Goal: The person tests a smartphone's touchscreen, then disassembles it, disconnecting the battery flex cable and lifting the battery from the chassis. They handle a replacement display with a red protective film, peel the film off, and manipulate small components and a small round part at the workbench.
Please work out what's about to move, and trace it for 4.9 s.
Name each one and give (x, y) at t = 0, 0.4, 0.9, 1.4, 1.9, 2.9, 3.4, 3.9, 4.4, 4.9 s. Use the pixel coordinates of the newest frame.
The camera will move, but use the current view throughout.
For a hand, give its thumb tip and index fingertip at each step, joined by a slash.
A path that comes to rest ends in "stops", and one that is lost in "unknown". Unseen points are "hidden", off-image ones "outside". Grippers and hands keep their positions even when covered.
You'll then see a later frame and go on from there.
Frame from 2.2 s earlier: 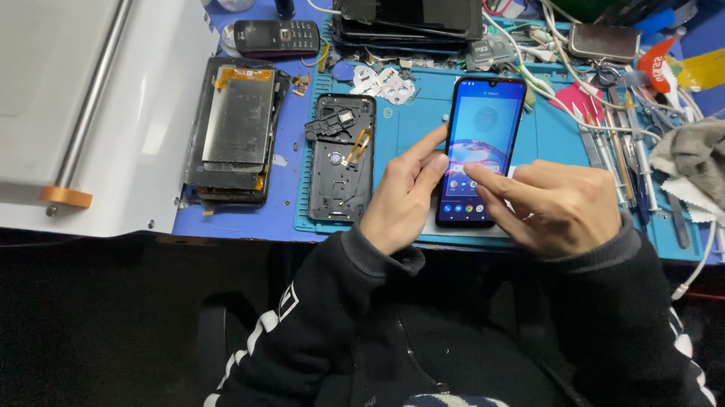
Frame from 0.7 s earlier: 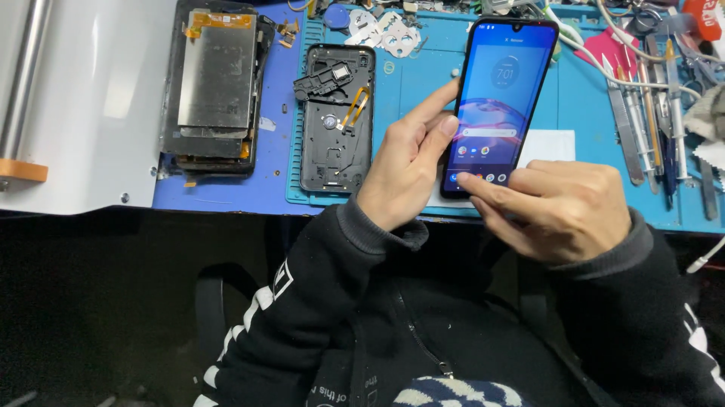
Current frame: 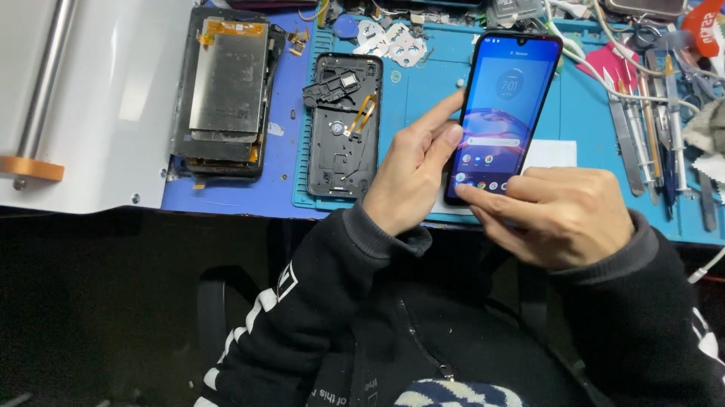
right hand: (488, 211)/(459, 189) (496, 188)/(474, 159) (501, 170)/(473, 140) (493, 142)/(474, 109) (510, 103)/(494, 71) (505, 89)/(491, 57) (520, 71)/(501, 39) (546, 82)/(528, 52) (549, 110)/(534, 73) (537, 136)/(521, 104)

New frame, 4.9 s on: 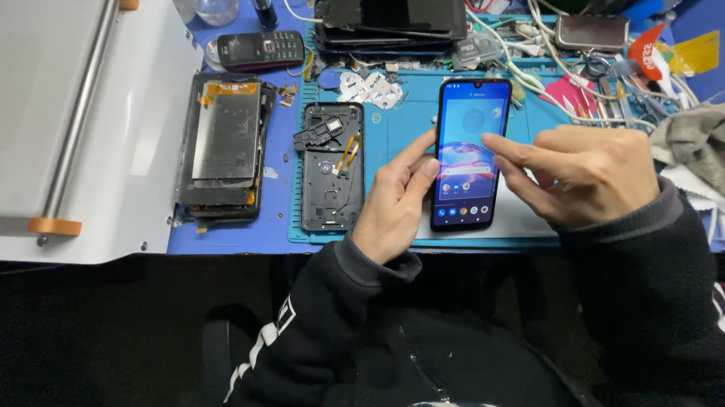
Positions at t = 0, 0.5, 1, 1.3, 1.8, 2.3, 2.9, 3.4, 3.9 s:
smartphone with open back: (470, 153) (471, 152) (472, 154) (472, 156) (471, 157) (475, 159) (508, 162) (479, 165) (457, 186)
left hand: (435, 164)/(444, 129) (436, 164)/(443, 128) (436, 166)/(443, 130) (438, 165)/(444, 130) (435, 162)/(443, 133) (437, 164)/(449, 134) (435, 159)/(449, 120) (380, 182)/(366, 164) (359, 210)/(337, 187)
right hand: (503, 165)/(484, 138) (504, 217)/(481, 189) (532, 210)/(518, 186) (548, 183)/(546, 177) (537, 175)/(528, 160) (519, 173)/(499, 163) (553, 169)/(545, 160) (519, 191)/(510, 161) (489, 211)/(465, 189)

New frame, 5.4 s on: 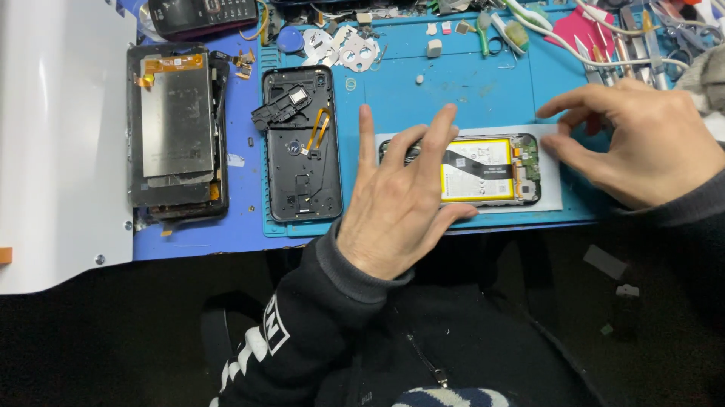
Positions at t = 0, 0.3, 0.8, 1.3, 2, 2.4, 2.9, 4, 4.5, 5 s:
left hand: (471, 214)/(447, 106) (470, 211)/(429, 106) (410, 217)/(408, 186) (412, 218)/(411, 189) (431, 237)/(413, 173) (434, 235)/(425, 175) (406, 210)/(423, 175) (407, 212)/(420, 180) stops
right hand: (550, 142)/(550, 110) (565, 127)/(566, 104) (450, 186)/(446, 170) (456, 195)/(448, 175) (509, 147)/(516, 139) (484, 155)/(483, 144) (510, 162)/(506, 151) (463, 197)/(448, 178) (459, 200)/(443, 182) (450, 202)/(444, 191)

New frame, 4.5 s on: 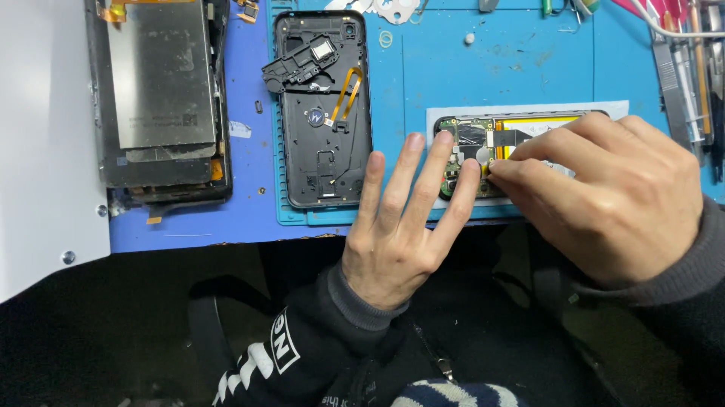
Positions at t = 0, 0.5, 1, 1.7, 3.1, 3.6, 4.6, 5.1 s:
smartphone with open back: (523, 157) (524, 157) (524, 157) (524, 155) (522, 158) (521, 157) (527, 150) (569, 145)
left hand: (447, 199)/(470, 158) (448, 202)/(469, 159) (448, 201)/(468, 160) (446, 195)/(470, 157) (445, 200)/(469, 160) (444, 200)/(467, 161) (456, 223)/(474, 163) (563, 205)/(602, 82)
right hand: (515, 187)/(503, 166) (508, 190)/(502, 177) (520, 194)/(501, 169) (518, 176)/(517, 158) (513, 131)/(535, 122) (499, 153)/(527, 140) unknown

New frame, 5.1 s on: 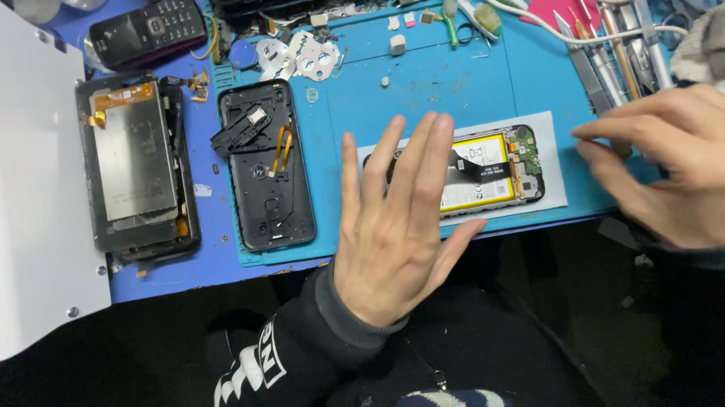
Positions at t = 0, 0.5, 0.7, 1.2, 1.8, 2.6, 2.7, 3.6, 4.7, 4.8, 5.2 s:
smartphone with open back: (453, 174) (464, 171) (462, 169) (458, 167) (460, 168) (468, 167) (467, 169) (423, 208) stops
small green circuit board: (527, 149) (535, 130) (531, 126) (525, 127) (532, 144) (552, 142) (562, 139) hidden (469, 183) (471, 182) (495, 174)
round fingerprint sensor with orange flex cable: (278, 158) (278, 158) (278, 158) (278, 158) (278, 158) (278, 158) (278, 158) (278, 158) (259, 172) (258, 180) (391, 254)
left hand: (478, 226)/(442, 124) (502, 211)/(475, 107) (501, 211)/(470, 107) (496, 213)/(469, 106) (498, 211)/(473, 107) (506, 212)/(484, 108) (506, 213)/(484, 108) (398, 268)/(404, 237) (237, 214)/(226, 207) (231, 226)/(226, 221) (384, 238)/(372, 235)
right hand: (595, 138)/(596, 117) (576, 154)/(527, 125) (564, 158)/(528, 121) (556, 166)/(539, 120) (577, 138)/(569, 106) (546, 164)/(581, 174) (558, 160)/(584, 174) (467, 221)/(448, 208) (479, 166)/(477, 155) (478, 164)/(481, 154) (506, 154)/(513, 144)

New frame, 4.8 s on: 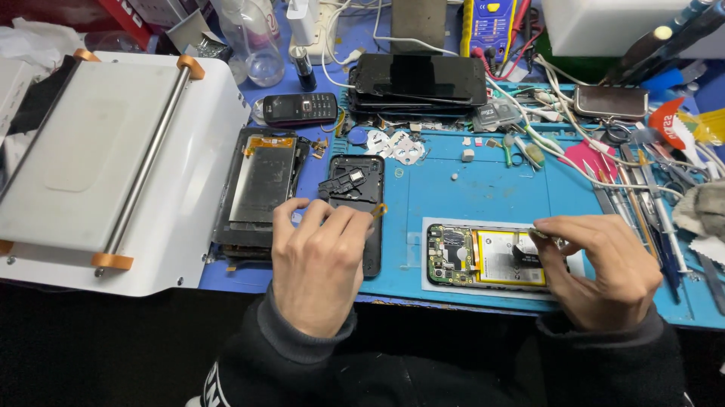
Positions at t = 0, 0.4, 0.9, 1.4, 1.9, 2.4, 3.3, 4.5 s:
small green circuit board: (540, 235) (558, 234) (606, 233) (518, 288) (503, 293) (359, 211) (559, 205) (523, 222)
round fingerprint sensor with orange flex cable: (378, 210) (473, 276) (500, 272) (491, 274) (489, 273) (367, 212) (366, 232) (366, 232)
tiny black component: hidden hidden (432, 240) (417, 270) (404, 284) (373, 303) hidden (509, 200)
left hand: (362, 230)/(363, 225) (477, 256)/(473, 247) (418, 244)/(420, 236) (408, 270)/(405, 265) (398, 284)/(393, 280) (368, 303)/(360, 300) (491, 222)/(486, 208) (502, 211)/(499, 192)
right hand: (542, 232)/(548, 221) (563, 229)/(570, 219) (594, 236)/(616, 232) (510, 295)/(520, 281) (499, 298)/(498, 290) (362, 220)/(351, 216) (555, 213)/(568, 190) (533, 233)/(534, 216)

